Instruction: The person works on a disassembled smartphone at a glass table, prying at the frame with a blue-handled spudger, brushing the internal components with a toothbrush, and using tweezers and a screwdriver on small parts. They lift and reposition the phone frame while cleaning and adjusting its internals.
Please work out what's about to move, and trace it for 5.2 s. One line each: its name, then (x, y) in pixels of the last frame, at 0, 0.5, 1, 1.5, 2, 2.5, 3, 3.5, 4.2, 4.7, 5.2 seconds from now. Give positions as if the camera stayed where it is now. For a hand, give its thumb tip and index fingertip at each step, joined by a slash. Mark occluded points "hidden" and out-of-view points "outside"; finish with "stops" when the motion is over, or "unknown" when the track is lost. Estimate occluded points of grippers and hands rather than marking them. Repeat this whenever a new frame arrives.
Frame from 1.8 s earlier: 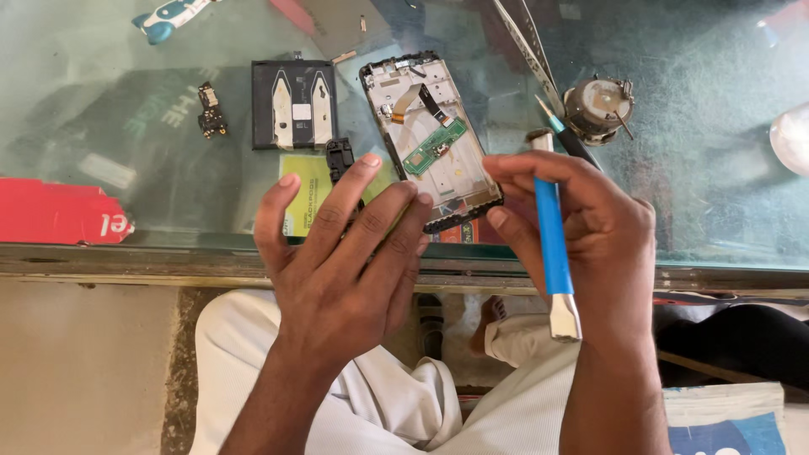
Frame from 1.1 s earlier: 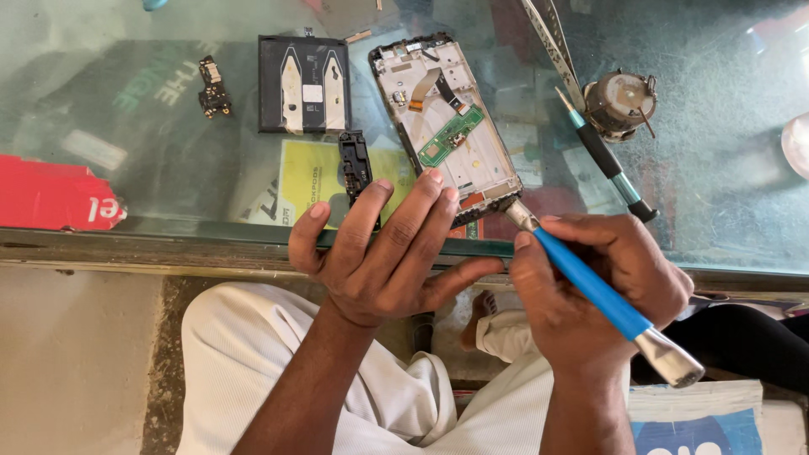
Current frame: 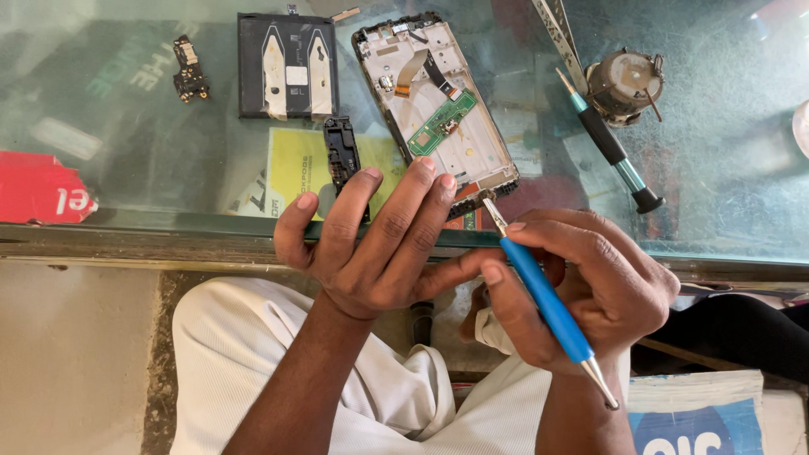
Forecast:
blue-handled spudger: (547, 301) (534, 295) (536, 295) (536, 296) (541, 293) (554, 94) (512, 118) stops
white and blue toothbrush: outside outside outside outside outside outside outside (327, 133) (540, 298) (520, 289) (520, 280)
disassembled smartphone frame: (435, 114) (434, 111) (433, 112) (434, 113) (433, 117) (430, 121) hidden hidden (423, 124) stops
left hand: (486, 258)/(441, 179) (479, 253)/(436, 177) (481, 249)/(433, 177) (483, 250)/(433, 177) (486, 247)/(434, 176) (495, 254)/(433, 179) (462, 245)/(423, 196) (473, 252)/(421, 195) (481, 258)/(410, 210) (480, 251)/(405, 214) (479, 253)/(411, 204)
right hand: (503, 241)/(526, 223) (501, 237)/(527, 245) (503, 236)/(528, 235) (503, 243)/(529, 239) (507, 239)/(534, 235) (529, 145)/(575, 97) outside unknown

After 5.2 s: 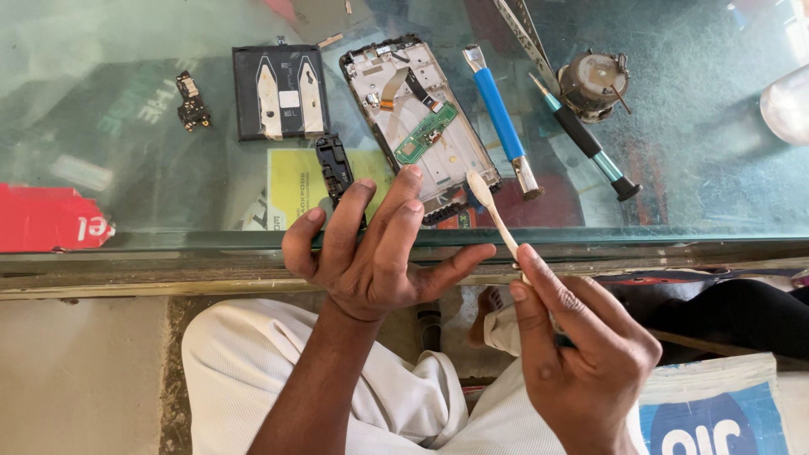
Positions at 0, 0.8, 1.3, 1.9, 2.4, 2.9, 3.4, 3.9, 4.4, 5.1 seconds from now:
white and blue toothbrush: (522, 264) (493, 272) (489, 277) (528, 262) (530, 257) (533, 262) (532, 269) (533, 268) (539, 264) (496, 287)
left hand: (482, 244)/(415, 203) (485, 244)/(424, 187) (486, 241)/(424, 187) (492, 241)/(424, 187) (420, 244)/(423, 181) stops
right hand: (500, 288)/(508, 248) (506, 284)/(517, 249) (505, 290)/(514, 251) (504, 288)/(514, 254) (505, 287)/(516, 254) (509, 296)/(517, 258) (508, 304)/(517, 265) (512, 306)/(519, 270) (512, 301)/(521, 262) (504, 306)/(514, 266)

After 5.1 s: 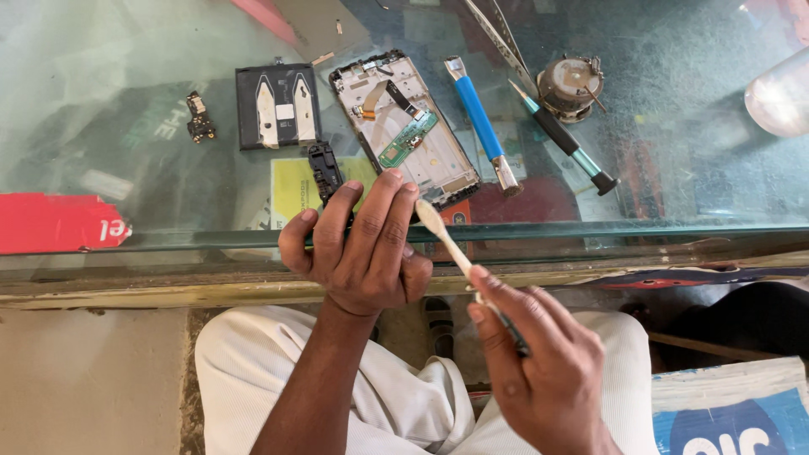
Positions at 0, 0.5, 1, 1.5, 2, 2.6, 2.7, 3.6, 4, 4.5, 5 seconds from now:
white and blue toothbrush: (473, 278) (471, 274) (472, 269) (471, 276) (491, 264) (477, 255) (475, 261) (484, 276) (508, 275) (504, 271) (507, 263)
right hand: (486, 298)/(493, 259) (489, 293)/(496, 256) (487, 293)/(494, 255) (484, 299)/(492, 261) (490, 292)/(495, 256) (479, 283)/(487, 254) (481, 285)/(489, 256) (493, 303)/(496, 269) (499, 306)/(505, 266) (496, 308)/(502, 270) (501, 294)/(504, 254)

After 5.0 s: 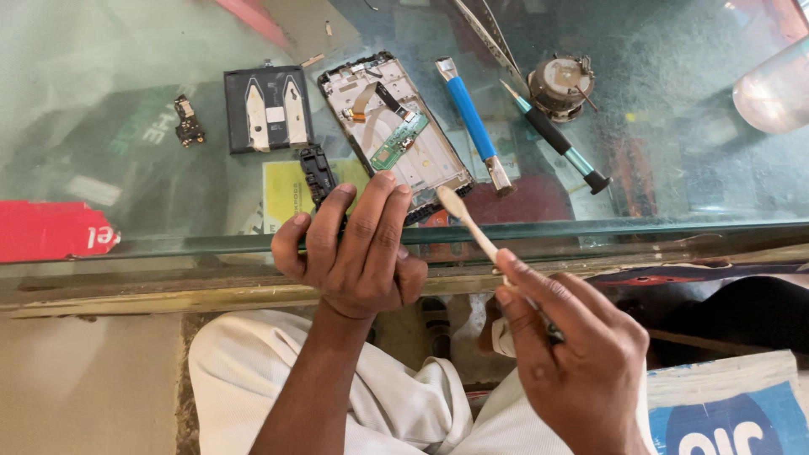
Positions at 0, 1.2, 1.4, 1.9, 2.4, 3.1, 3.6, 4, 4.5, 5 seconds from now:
white and blue toothbrush: (501, 264) (469, 256) (501, 237) (508, 242) (482, 260) (474, 259) (497, 245) (457, 268) (451, 270) (474, 256)
right hand: (495, 295)/(497, 255) (479, 286)/(481, 249) (483, 277)/(489, 242) (494, 274)/(500, 238) (482, 287)/(484, 250) (479, 282)/(484, 246) (482, 282)/(487, 248) (476, 287)/(480, 253) stops

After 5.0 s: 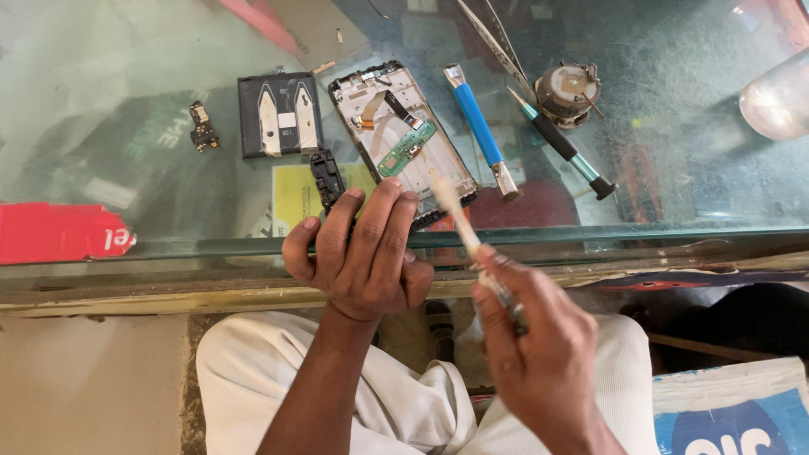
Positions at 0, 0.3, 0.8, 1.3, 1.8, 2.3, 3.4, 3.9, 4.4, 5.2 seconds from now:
white and blue toothbrush: (480, 260) (461, 265) (489, 249) (511, 236) (494, 260) (480, 271) (499, 269) (492, 271) (540, 329) (524, 326)
disassembled smartphone frame: (403, 142) (403, 142) (404, 142) (404, 143) (405, 142) (405, 143) (404, 142) (405, 141) (407, 143) (438, 161)
left hand: (401, 246)/(405, 194) (401, 244)/(406, 192) (402, 245)/(406, 193) (401, 245)/(407, 192) (403, 245)/(407, 195) (402, 244)/(408, 192) (403, 246)/(407, 192) (403, 245)/(409, 193) (410, 243)/(413, 189) (425, 211)/(431, 196)
right hand: (481, 287)/(485, 253) (476, 287)/(482, 254) (482, 274)/(486, 243) (493, 275)/(499, 241) (490, 291)/(493, 255) (486, 295)/(491, 259) (492, 295)/(498, 258) (481, 288)/(484, 253) (538, 350)/(554, 322) (519, 351)/(544, 321)

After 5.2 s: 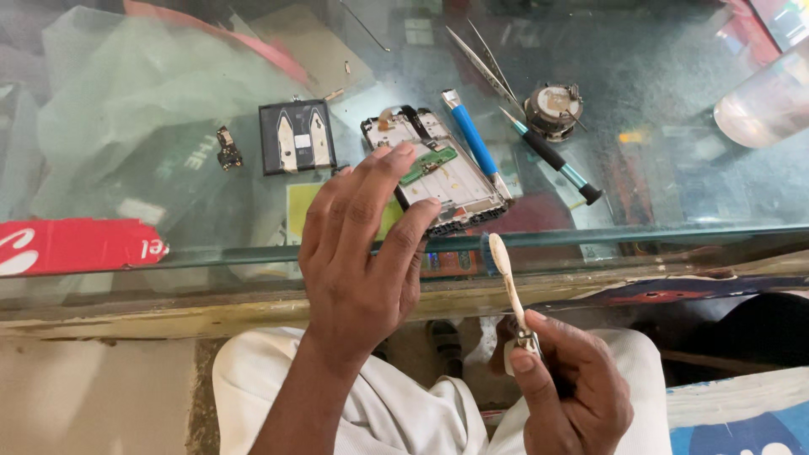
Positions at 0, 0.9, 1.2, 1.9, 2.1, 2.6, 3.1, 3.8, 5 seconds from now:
white and blue toothbrush: (523, 327) (498, 256) (507, 253) (497, 263) (478, 277) (478, 276) (476, 272) (511, 252) (508, 259)
disassembled smartphone frame: (434, 169) (422, 149) (416, 149) (424, 152) (423, 151) stops
left hand: (424, 215)/(429, 201) (415, 175)/(413, 158) (413, 180)/(414, 160) (414, 179)/(415, 162) (414, 176)/(413, 160) (412, 177)/(413, 160) (399, 186)/(409, 166) (395, 188)/(407, 168) (405, 182)/(415, 167)
right hand: (520, 351)/(542, 322) (477, 276)/(499, 237) (487, 271)/(513, 234) (485, 287)/(505, 254) (485, 291)/(506, 257) (486, 281)/(508, 241) (476, 289)/(497, 248) (487, 287)/(508, 249) (486, 291)/(507, 254)

